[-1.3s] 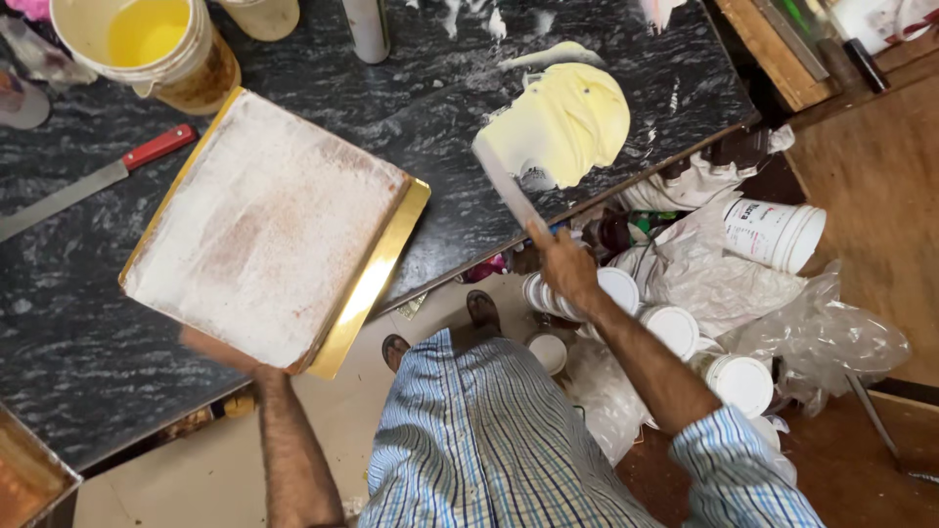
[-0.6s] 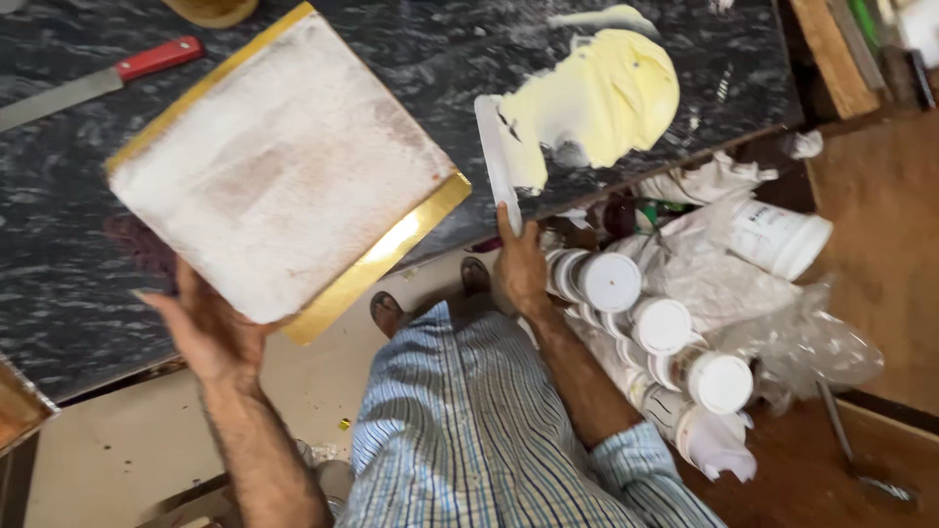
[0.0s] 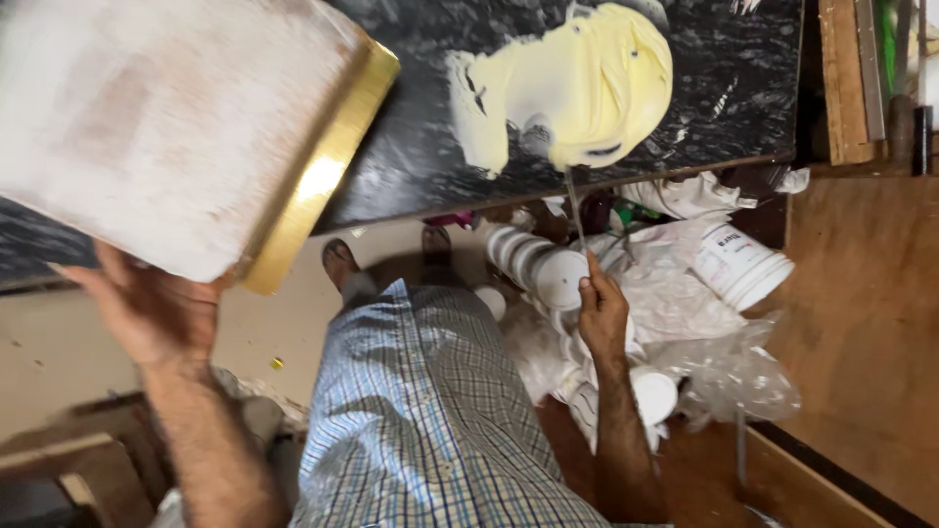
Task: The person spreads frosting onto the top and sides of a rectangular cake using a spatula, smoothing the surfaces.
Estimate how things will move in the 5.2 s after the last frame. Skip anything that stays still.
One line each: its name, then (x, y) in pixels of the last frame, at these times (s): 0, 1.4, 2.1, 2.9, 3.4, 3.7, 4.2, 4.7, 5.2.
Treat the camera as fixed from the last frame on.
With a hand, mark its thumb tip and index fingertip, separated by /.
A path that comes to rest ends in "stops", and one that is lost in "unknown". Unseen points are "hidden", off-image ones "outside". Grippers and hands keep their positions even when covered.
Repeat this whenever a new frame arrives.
rectangular cake on gold board: (169, 114) (213, 90) (197, 94) (253, 109) (228, 91) (228, 91) (228, 91) (220, 76) (219, 81)
blue-handled icing spatula: (580, 227) (479, 111) (588, 158) (617, 166) (618, 161) (625, 165) (614, 181) (550, 170) (451, 78)
left hand: (63, 273)/(110, 201) (92, 249)/(137, 185) (388, 201)/(294, 129) (476, 115)/(396, 48) (395, 268)/(362, 254) (138, 372)/(85, 401) (120, 153)/(63, 140) (87, 199)/(78, 174) (79, 239)/(117, 184)
right hand: (588, 277)/(597, 250) (518, 177)/(500, 138) (587, 227)/(594, 194) (610, 238)/(620, 205) (607, 237)/(619, 204) (611, 215)/(626, 182) (623, 224)/(627, 197) (567, 195)/(552, 171) (496, 157)/(483, 112)

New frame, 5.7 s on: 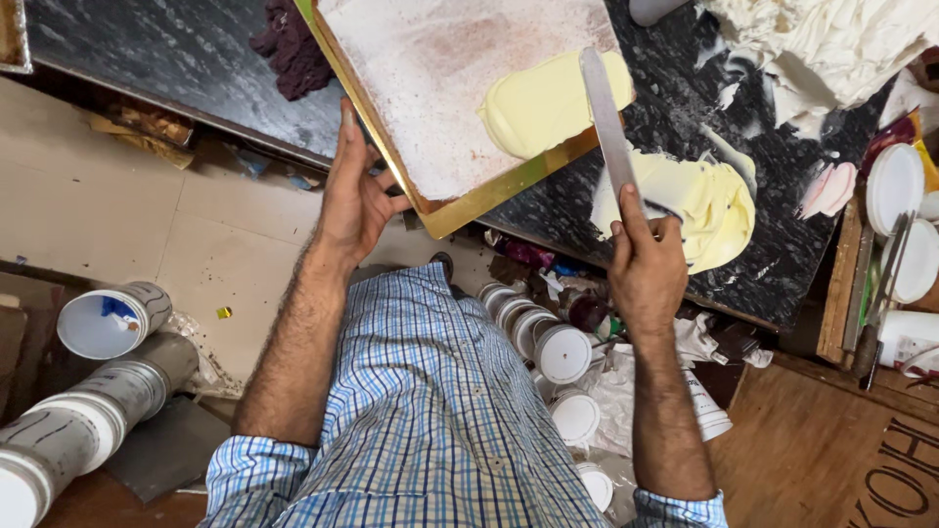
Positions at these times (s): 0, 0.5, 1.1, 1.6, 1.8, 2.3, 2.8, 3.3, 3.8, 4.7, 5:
rectangular cake on gold board: (467, 66) (481, 74) (426, 24) (440, 24) (423, 29) (470, 57) (478, 66) (468, 68) (450, 34) (436, 46) (442, 50)
blue-handled icing spatula: (616, 154) (601, 177) (648, 262) (679, 249) (630, 255) (627, 190) (612, 197) (563, 206) (667, 236) (626, 146) (573, 156)
left hand: (350, 128)/(348, 100) (375, 128)/(371, 103) (317, 128)/(371, 118) (312, 85)/(328, 43) (317, 92)/(318, 40) (357, 110)/(371, 82) (367, 113)/(375, 87) (369, 120)/(380, 89) (393, 119)/(396, 91) (426, 200)/(406, 145) (432, 198)/(414, 149)
right hand: (615, 233)/(624, 197) (592, 258)/(598, 221) (639, 298)/(647, 284) (666, 289)/(678, 271) (633, 280)/(636, 260) (626, 256)/(637, 223) (599, 250)/(607, 219) (575, 269)/(573, 229) (658, 262)/(667, 247) (623, 207)/(634, 174) (593, 212)/(596, 175)

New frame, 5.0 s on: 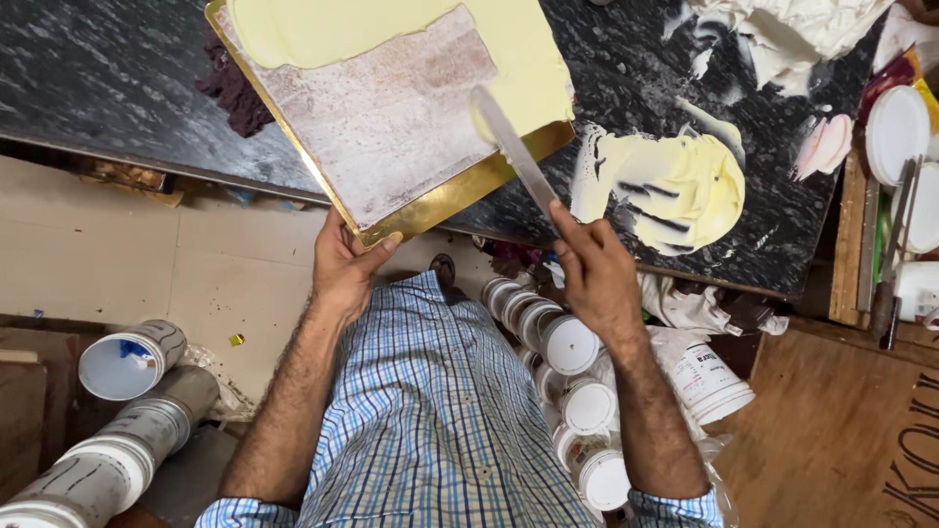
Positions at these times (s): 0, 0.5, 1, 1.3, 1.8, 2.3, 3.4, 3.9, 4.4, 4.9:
rectangular cake on gold board: (396, 85) (392, 90) (355, 72) (364, 70) (362, 80) (412, 83) (428, 92) (402, 105) (431, 79) (345, 83)
blue-handled icing spatula: (536, 183) (502, 190) (697, 218) (658, 235) (638, 244) (571, 195) (462, 231) (569, 199) (614, 198) (652, 251)
left hand: (396, 241)/(374, 193) (394, 242)/(370, 193) (363, 235)/(336, 183) (359, 230)/(334, 181) (369, 231)/(341, 183) (411, 240)/(387, 199) (450, 246)/(423, 203) (271, 209)/(324, 176) (314, 172)/(328, 127) (258, 158)/(221, 120)
right hand: (563, 239)/(562, 201) (540, 251)/(533, 209) (674, 253)/(689, 230) (630, 264)/(647, 246) (630, 281)/(639, 256) (590, 269)/(590, 231) (505, 288)/(491, 251) (585, 264)/(592, 227) (599, 258)/(610, 217) (627, 278)/(661, 261)

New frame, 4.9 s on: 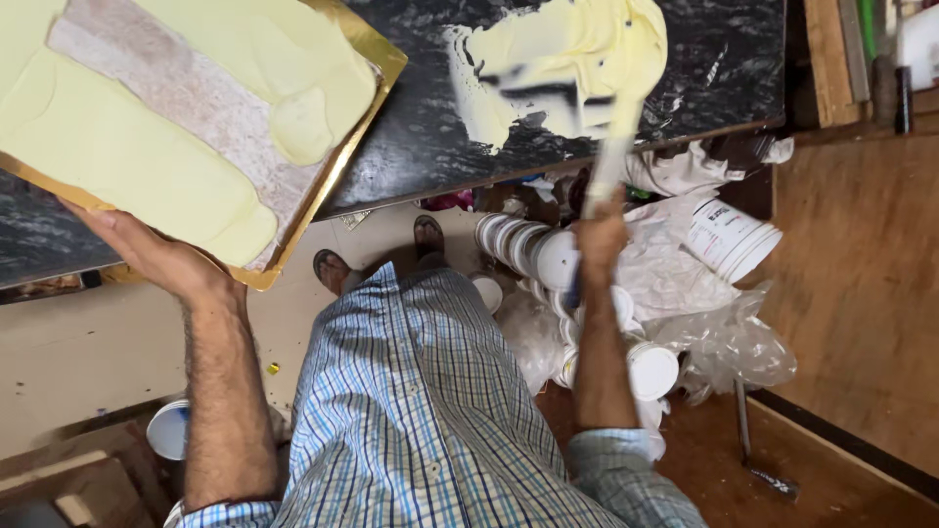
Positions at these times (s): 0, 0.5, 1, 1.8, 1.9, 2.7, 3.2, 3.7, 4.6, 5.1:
rectangular cake on gold board: (183, 114) (165, 109) (175, 92) (265, 120) (264, 118) (263, 119) (251, 76) (201, 72) (218, 77) (249, 91)
blue-handled icing spatula: (609, 173) (507, 149) (612, 130) (440, 182) (451, 152) (377, 239) (474, 125) (314, 223) (534, 172) (374, 105)
left hand: (109, 227)/(73, 197) (109, 215)/(73, 183) (105, 190)/(72, 157) (193, 205)/(155, 181) (193, 203)/(154, 181) (192, 201)/(156, 175) (282, 272)/(250, 213) (306, 287)/(276, 218) (89, 256)/(147, 187) (138, 238)/(179, 182)
right hand: (590, 210)/(621, 181) (514, 189)/(531, 173) (602, 191)/(603, 169) (483, 232)/(468, 191) (476, 216)/(461, 175) (430, 290)/(400, 255) (507, 197)/(498, 154) (409, 263)/(365, 222) (544, 177)/(532, 160) (430, 165)/(416, 113)

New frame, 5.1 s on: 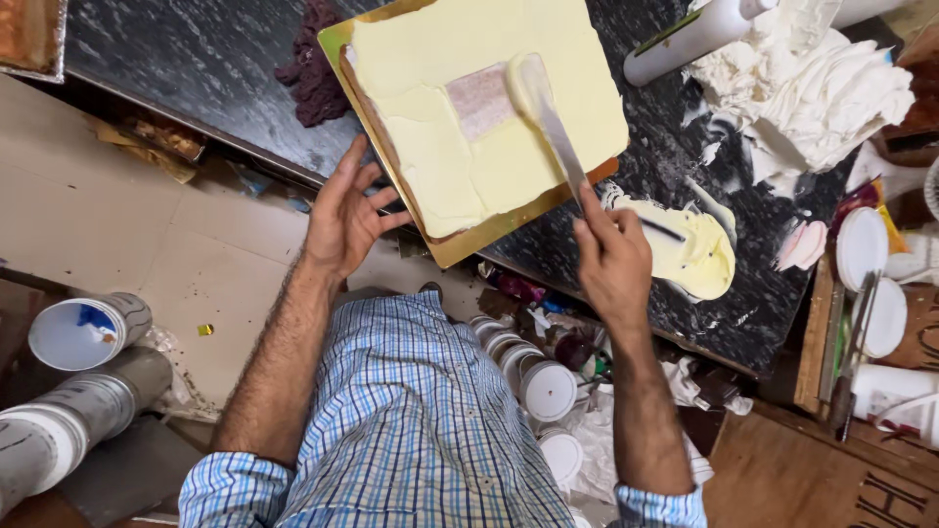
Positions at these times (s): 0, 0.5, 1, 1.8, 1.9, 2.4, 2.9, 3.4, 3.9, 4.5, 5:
rectangular cake on gold board: (481, 106) (490, 95) (485, 98) (412, 63) (398, 64) (466, 80) (461, 92) (492, 120) (460, 114) (466, 105) (479, 104)
blue-handled icing spatula: (569, 161) (515, 172) (567, 192) (656, 263) (636, 254) (627, 206) (603, 166) (500, 235) (601, 201) (598, 213) (619, 150)
left hand: (341, 162)/(364, 137) (408, 236)/(396, 168) (387, 221)/(409, 169) (407, 265)/(422, 199) (397, 256)/(412, 202) (285, 134)/(364, 121) (311, 151)/(364, 137) (395, 215)/(411, 168) (345, 205)/(377, 171) (413, 246)/(429, 212) (296, 147)/(359, 128)
right hand: (587, 221)/(597, 182) (544, 232)/(541, 192) (579, 249)/(586, 212) (637, 295)/(655, 276) (619, 292)/(637, 272) (628, 268)/(640, 234) (608, 226)/(614, 192) (528, 292)/(525, 254) (603, 262)/(614, 229) (592, 262)/(603, 220) (616, 211)/(625, 180)

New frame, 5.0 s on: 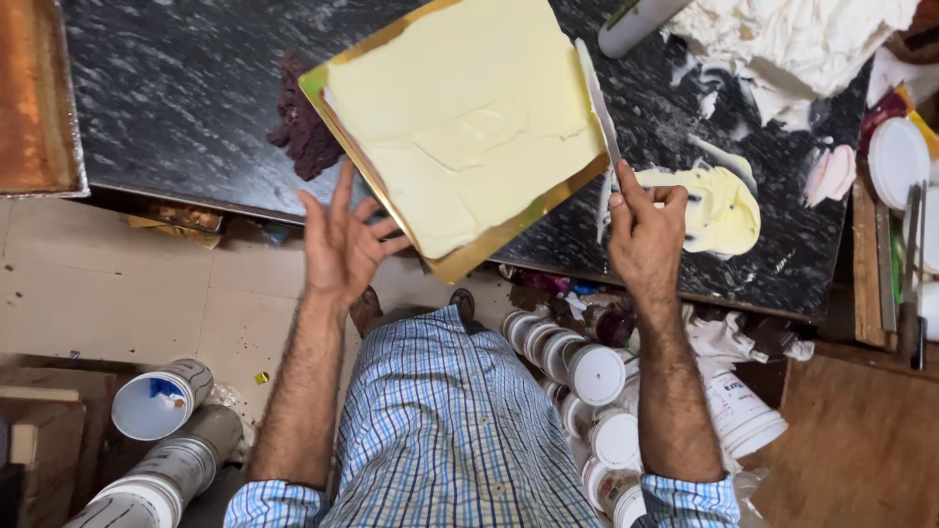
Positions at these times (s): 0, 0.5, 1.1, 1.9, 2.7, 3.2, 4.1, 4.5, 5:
rectangular cake on gold board: (462, 120) (464, 115) (470, 118) (446, 117) (464, 106) (455, 101) (427, 126) (462, 125) (375, 122)
blue-handled icing spatula: (609, 139) (459, 209) (503, 196) (593, 195) (640, 172) (569, 153) (578, 201) (484, 264) (677, 278)
left hand: (295, 195)/(352, 163) (326, 206)/(354, 169) (340, 196)/(358, 166) (288, 206)/(372, 175) (355, 229)/(432, 209) (296, 199)/(389, 179) (276, 213)/(368, 188) (333, 208)/(406, 194) (294, 186)/(309, 170)
right hand: (615, 200)/(620, 168) (504, 259)/(487, 221) (534, 249)/(525, 212) (602, 249)/(606, 216) (623, 231)/(637, 199) (581, 209)/(583, 173) (587, 259)/(593, 225) (525, 309)/(514, 271) (669, 294)/(683, 271)

